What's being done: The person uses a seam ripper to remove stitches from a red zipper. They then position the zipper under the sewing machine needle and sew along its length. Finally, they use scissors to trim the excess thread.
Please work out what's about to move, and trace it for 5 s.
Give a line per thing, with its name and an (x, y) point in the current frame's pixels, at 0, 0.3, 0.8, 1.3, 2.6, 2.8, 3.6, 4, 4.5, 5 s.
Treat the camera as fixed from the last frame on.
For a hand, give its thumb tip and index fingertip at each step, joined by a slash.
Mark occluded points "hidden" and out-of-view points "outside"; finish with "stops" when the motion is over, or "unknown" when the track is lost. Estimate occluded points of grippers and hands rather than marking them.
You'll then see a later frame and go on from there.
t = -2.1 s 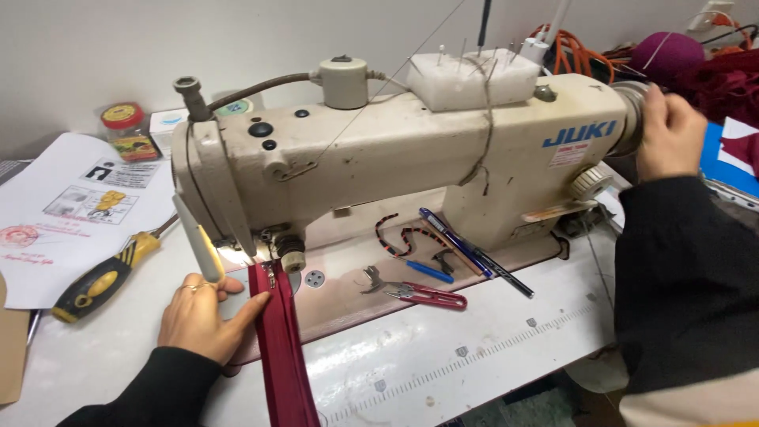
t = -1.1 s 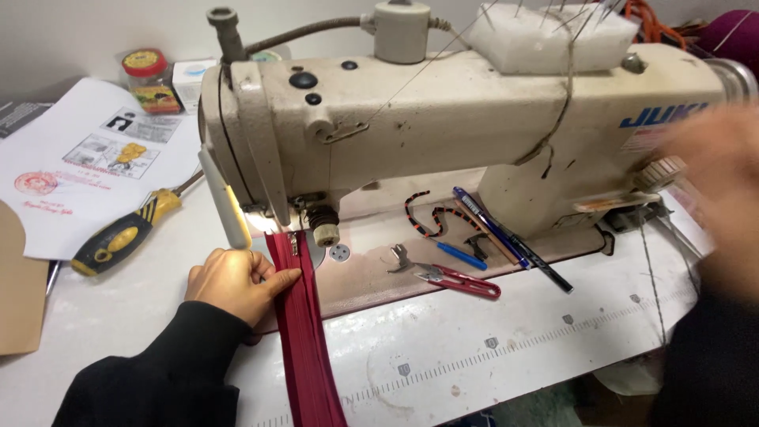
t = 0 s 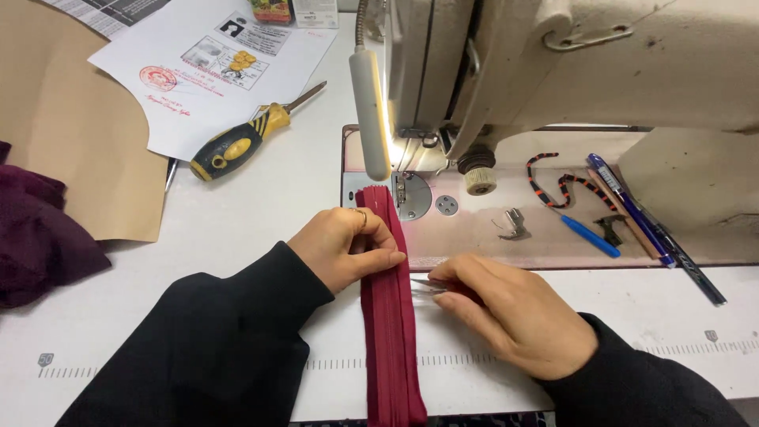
red zipper on fabric strip: (389, 308) (388, 304) (386, 297) (386, 292) (395, 296) (400, 305) (398, 301) (403, 306) (412, 312) (402, 327)
red thread snips: (439, 288) (425, 281) (415, 298) (437, 238) (440, 213) (407, 216) (431, 214) (424, 217) (439, 246) (434, 282)
left hand: (403, 258)/(389, 261) (399, 253)/(388, 261) (386, 233)/(372, 237) (368, 198)/(370, 201) (379, 213)/(376, 206) (428, 278)/(379, 226) (387, 217)/(374, 207) (387, 230)/(380, 221) (383, 304)/(361, 303) (349, 359)/(346, 355)
right hand: (444, 298)/(437, 286) (418, 294)/(432, 282) (405, 307)/(414, 296) (417, 248)/(417, 229) (413, 227)/(426, 210) (408, 220)/(383, 196) (430, 217)/(412, 198) (421, 221)/(402, 206) (454, 241)/(461, 265) (444, 277)/(462, 295)

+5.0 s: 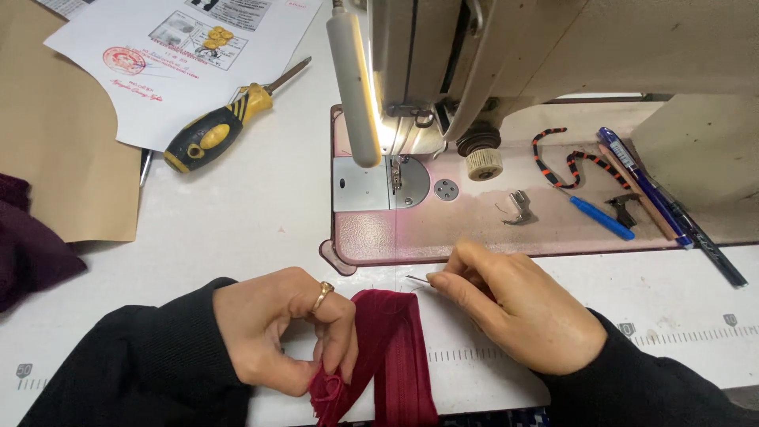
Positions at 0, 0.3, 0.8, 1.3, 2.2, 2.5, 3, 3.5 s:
red zipper on fabric strip: (387, 338) (383, 337) (386, 353) (386, 360) (407, 334) (404, 332) stops
red thread snips: (425, 281) (407, 286) (411, 281) (434, 325) (465, 278) (425, 263) (411, 273) (407, 255)
left hand: (328, 377)/(324, 374) (328, 376)/(324, 374) (328, 369)/(323, 368) (344, 317)/(332, 308) (358, 302)/(380, 257) (355, 274)/(377, 247) (343, 267)/(379, 246) (343, 266)/(376, 244)
right hand: (435, 277)/(455, 295) (420, 281)/(438, 296) (420, 281)/(438, 290) (394, 338)/(400, 333) (429, 290)/(437, 284) (426, 272)/(419, 252) (405, 286)/(410, 267) (418, 265)/(418, 257)

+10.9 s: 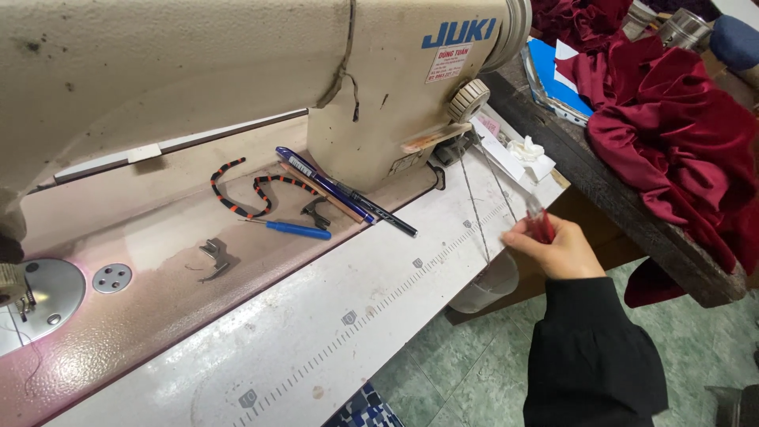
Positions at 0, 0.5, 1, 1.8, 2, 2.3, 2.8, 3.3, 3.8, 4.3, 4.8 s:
red zipper on fabric strip: hidden hidden outside outside outside outside outside outside outside (78, 416) (59, 417)
red thread snips: (538, 222) (557, 210) (452, 214) (264, 257) stops
right hand: (499, 241)/(511, 236) (514, 223)/(524, 217) (453, 231)/(435, 210) outside outside (87, 374)/(104, 354) (77, 317)/(84, 322) (166, 247)/(177, 249) outside (134, 420)/(164, 426) (110, 418)/(110, 405)

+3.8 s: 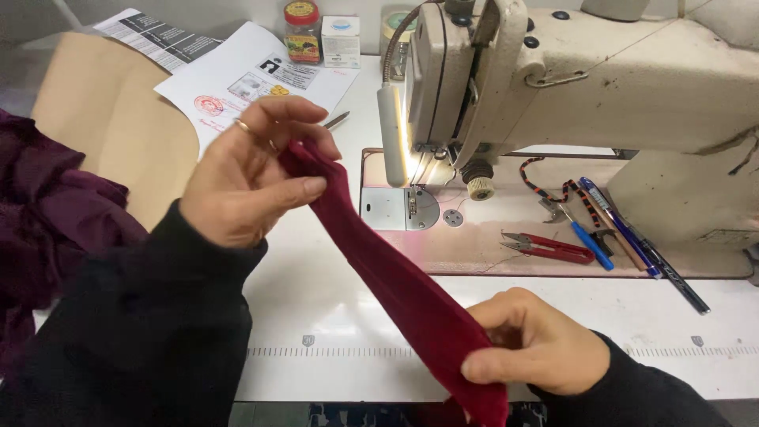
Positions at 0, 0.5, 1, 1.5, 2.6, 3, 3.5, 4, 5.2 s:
red zipper on fabric strip: (401, 288) (428, 272) (421, 267) (417, 263) (407, 261) (398, 262) (398, 262) (397, 261) (398, 267)
left hand: (318, 188)/(315, 117) (364, 221)/(385, 213) (356, 238)/(383, 228) (348, 234)/(367, 239) (349, 226)/(370, 223) (342, 213)/(355, 215) (339, 212)/(351, 213) (336, 212)/(347, 211) (367, 224)/(349, 226)
right hand: (463, 372)/(456, 378) (443, 295)/(454, 310) (450, 281)/(449, 276) (453, 284)/(460, 293) (444, 296)/(414, 278) (441, 306)/(411, 285) stops

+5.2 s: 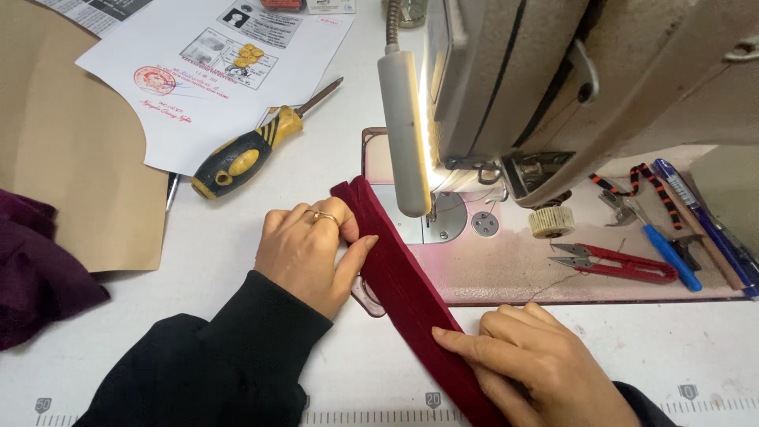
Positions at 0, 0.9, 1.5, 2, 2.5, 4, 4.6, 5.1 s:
red zipper on fabric strip: (413, 301) (418, 310) (417, 317) (427, 327) (428, 327) (422, 330) (413, 321) (412, 306)
red thread snips: (614, 263) (614, 263) (614, 263) (607, 259) (507, 282) (423, 305) (431, 331) (435, 341)
left hand: (370, 238)/(346, 243) (399, 295)/(390, 288) (397, 299)/(386, 292) (392, 299)/(395, 296) (393, 308)/(391, 292) (385, 291)/(387, 291) (381, 277)/(381, 272) (383, 286)/(380, 278)
right hand: (472, 356)/(435, 333) (467, 358)/(433, 335) (481, 343)/(451, 324) (632, 289)/(581, 232) (525, 297)/(480, 251) (426, 314)/(448, 305) (422, 358)/(405, 309) (423, 364)/(402, 319)

